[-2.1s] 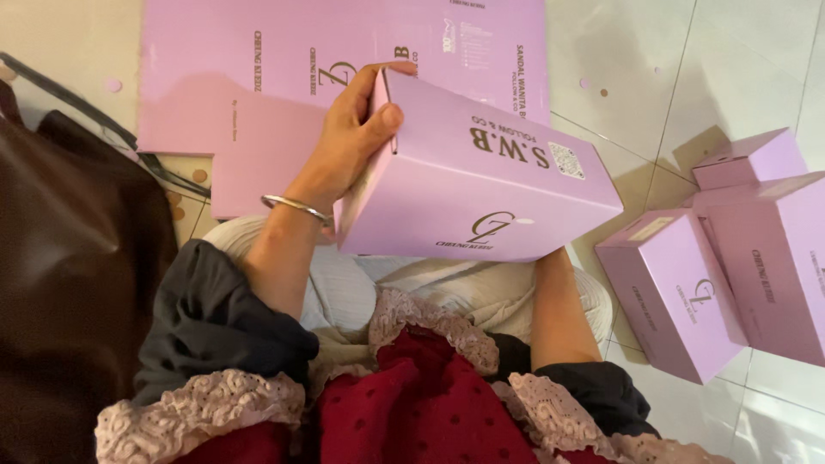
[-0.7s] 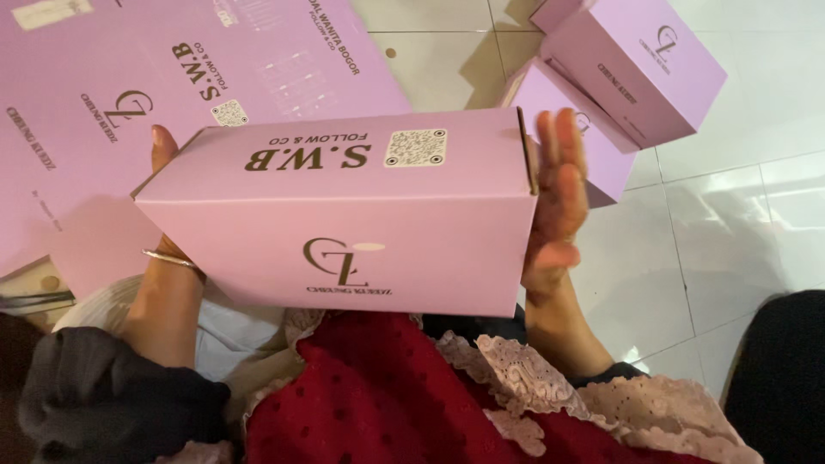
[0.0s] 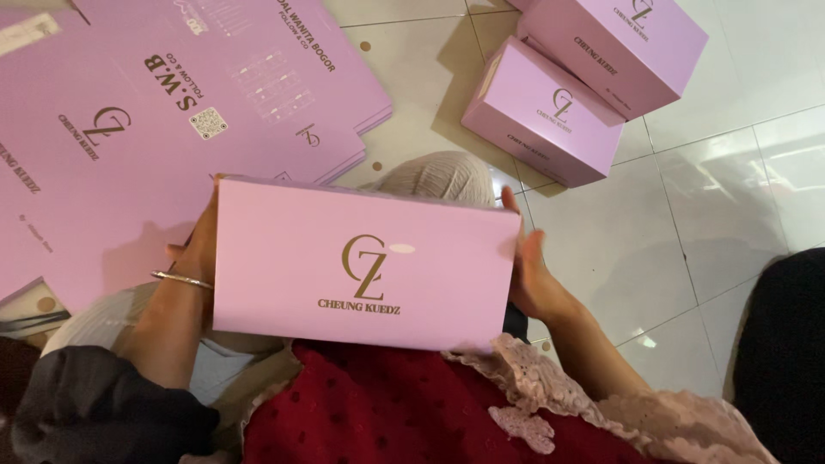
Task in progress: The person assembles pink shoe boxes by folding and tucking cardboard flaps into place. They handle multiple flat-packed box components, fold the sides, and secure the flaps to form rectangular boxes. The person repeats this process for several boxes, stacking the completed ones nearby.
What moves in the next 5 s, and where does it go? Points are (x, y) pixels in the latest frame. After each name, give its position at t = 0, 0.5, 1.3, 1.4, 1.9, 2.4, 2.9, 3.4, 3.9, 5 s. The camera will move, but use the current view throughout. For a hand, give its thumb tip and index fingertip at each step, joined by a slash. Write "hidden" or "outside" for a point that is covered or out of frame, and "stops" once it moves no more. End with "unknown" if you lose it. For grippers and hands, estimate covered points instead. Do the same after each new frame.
assembled pink shoe box: (366, 264) (478, 145) (587, 87) (586, 84) (586, 79) (582, 87) stops
flat pink and brown cardboard box blank: (113, 125) (113, 125) (113, 125) (113, 125) (113, 125) (113, 125) (113, 125) (113, 125) (110, 132) (35, 127)
left hand: (199, 162)/(269, 178) (209, 167)/(263, 184) (151, 156)/(208, 165) (131, 150)/(191, 156) (50, 157)/outside outside outside outside outside outside
right hand: (540, 234)/(503, 194) (590, 230)/(596, 207) (633, 110)/(697, 71) (591, 137)/(630, 78) (540, 97)/(569, 30) outside (307, 204)/(285, 138) (296, 208)/(279, 153) (189, 225)/(120, 187) (78, 199)/(50, 186)

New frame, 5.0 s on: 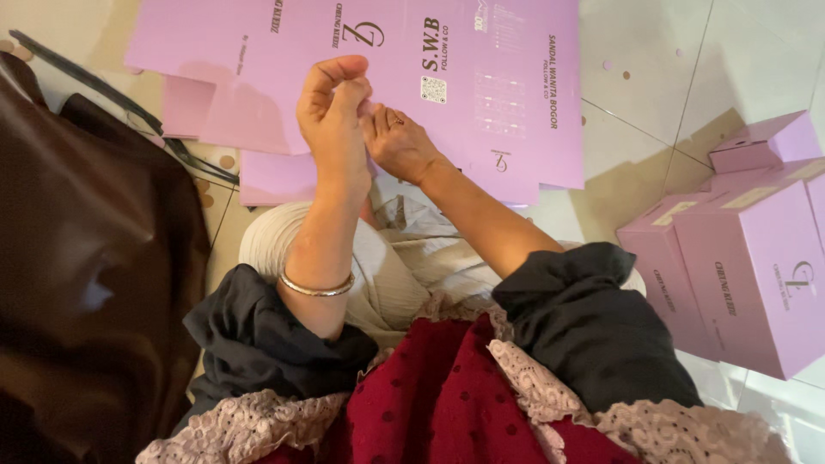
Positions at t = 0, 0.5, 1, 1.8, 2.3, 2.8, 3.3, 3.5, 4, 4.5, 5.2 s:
flat pink and brown cardboard box blank: (363, 52) (461, 63) (563, 74) (477, 110) (483, 121) stops
left hand: (355, 79)/(356, 63) (374, 96)/(374, 77) (395, 93)/(381, 91) (330, 96)/(318, 92) (345, 113)/(339, 95) (435, 130)/(443, 119) (426, 185)/(432, 155) (428, 194)/(428, 156) (407, 211)/(414, 171) (424, 189)/(428, 156) (426, 192)/(428, 159)

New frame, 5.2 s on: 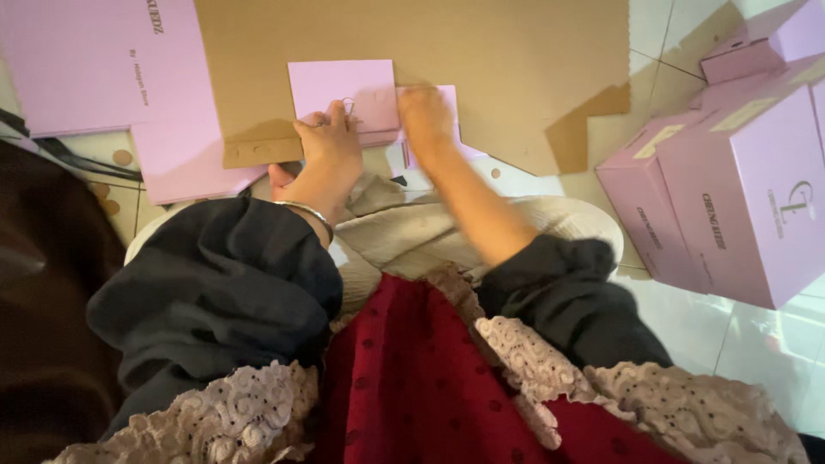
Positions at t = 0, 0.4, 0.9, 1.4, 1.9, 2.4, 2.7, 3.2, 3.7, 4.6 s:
flat pink and brown cardboard box blank: (415, 54) (419, 47) (413, 31) (398, 5) outside outside outside outside outside outside
left hand: (350, 148)/(349, 109) (359, 134)/(359, 121) (346, 146)/(362, 114) (381, 141)/(377, 131) (353, 33)/(371, 42) (346, 46)/(303, 8) (364, 63)/(325, 42) (355, 62)/(310, 32) (296, 12)/outside (316, 31)/(270, 23)
right hand: (414, 94)/(420, 67) (417, 108)/(414, 73) (488, 176)/(472, 82) (488, 124)/(474, 107) (433, 121)/(404, 99) (391, 147)/(392, 117) (466, 117)/(438, 78) (488, 83)/(508, 50) (547, 48)/(601, 26) (390, 40)/outside

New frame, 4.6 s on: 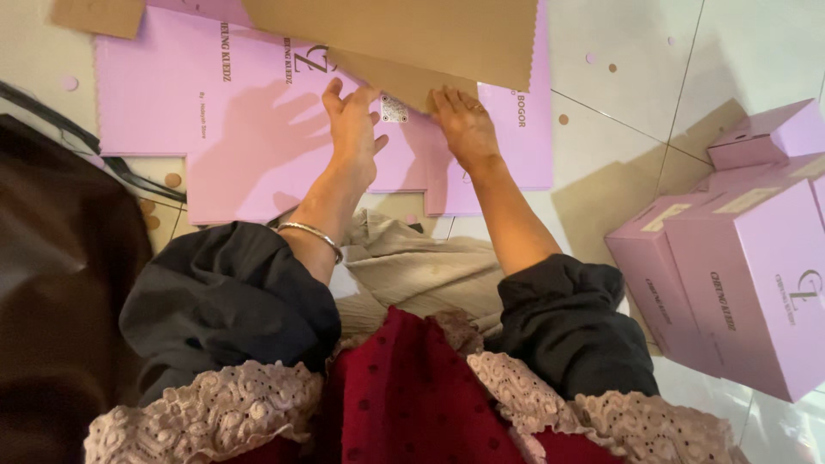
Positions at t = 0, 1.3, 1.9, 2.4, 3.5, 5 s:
flat pink and brown cardboard box blank: (374, 26) (499, 137) (470, 114) (463, 123) (411, 129) (396, 95)
left hand: (373, 91)/(336, 82) (390, 92)/(392, 81) (396, 112)/(398, 98) (382, 86)/(369, 82) (310, 138)/(332, 81) (315, 184)/(337, 165)
right hand: (428, 102)/(429, 72) (680, 142)/(653, 118) (556, 129)/(560, 113) (630, 120)/(577, 99) (452, 275)/(412, 220) (411, 174)/(406, 151)

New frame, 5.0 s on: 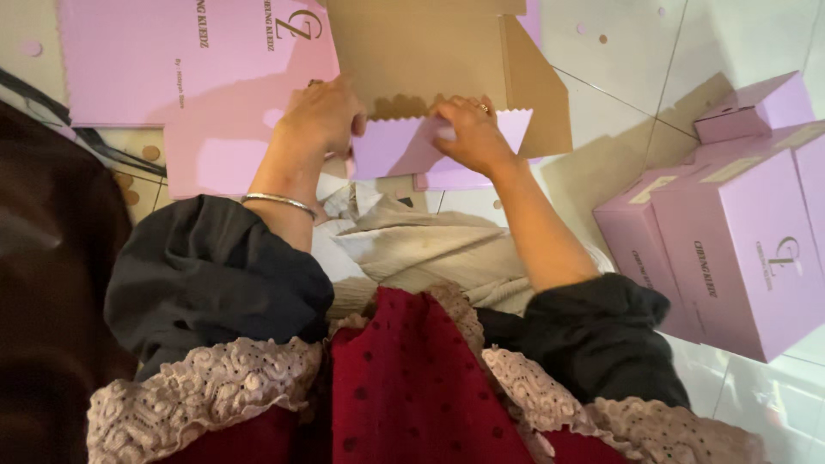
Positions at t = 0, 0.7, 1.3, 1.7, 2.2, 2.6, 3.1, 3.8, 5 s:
flat pink and brown cardboard box blank: (425, 54) (444, 60) (428, 69) (419, 75) (444, 66) (445, 66) (415, 67) (420, 65) (430, 58)
left hand: (336, 154)/(359, 133) (423, 138)/(416, 108) (397, 150)/(376, 123) (409, 158)/(390, 146) (397, 111)/(395, 94) (380, 115)/(380, 105) (413, 124)/(401, 116) (392, 115)/(387, 111) (402, 99)/(367, 34)
right hand: (438, 144)/(433, 118) (472, 162)/(474, 152) (438, 171)/(434, 153) (434, 176)/(444, 154) (468, 161)/(483, 153) (488, 165)/(489, 156) (513, 151)/(507, 130) (486, 154)/(505, 118) (495, 147)/(524, 111)

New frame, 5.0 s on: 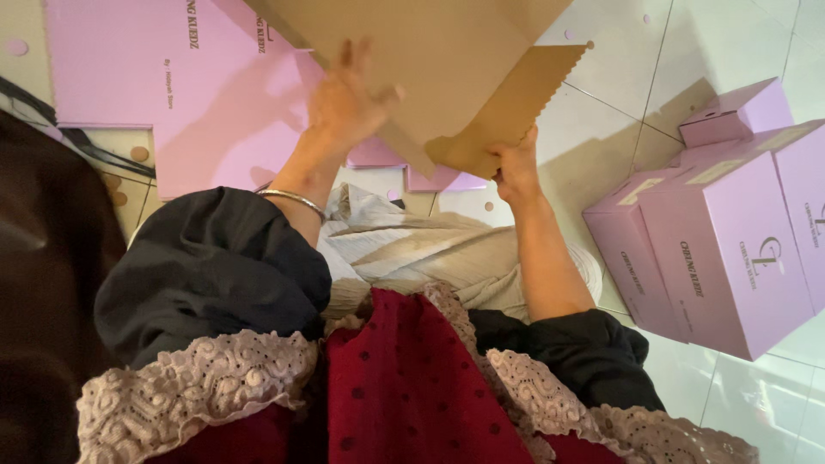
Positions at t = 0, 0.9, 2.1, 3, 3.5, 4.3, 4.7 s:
flat pink and brown cardboard box blank: (425, 54) (433, 49) (389, 64) (391, 59) (428, 52) (395, 46) (359, 50)
left hand: (398, 94)/(363, 29) outside/(293, 26) (373, 76)/(283, 66) (380, 67)/(287, 56) (379, 45)/(313, 6) (387, 90)/(369, 79) (356, 72)/(341, 63)
right hand: (488, 143)/(516, 107) (527, 138)/(517, 123) (461, 153)/(481, 109) (453, 173)/(463, 160) (508, 137)/(510, 123) (478, 149)/(483, 114) (434, 178)/(432, 149)

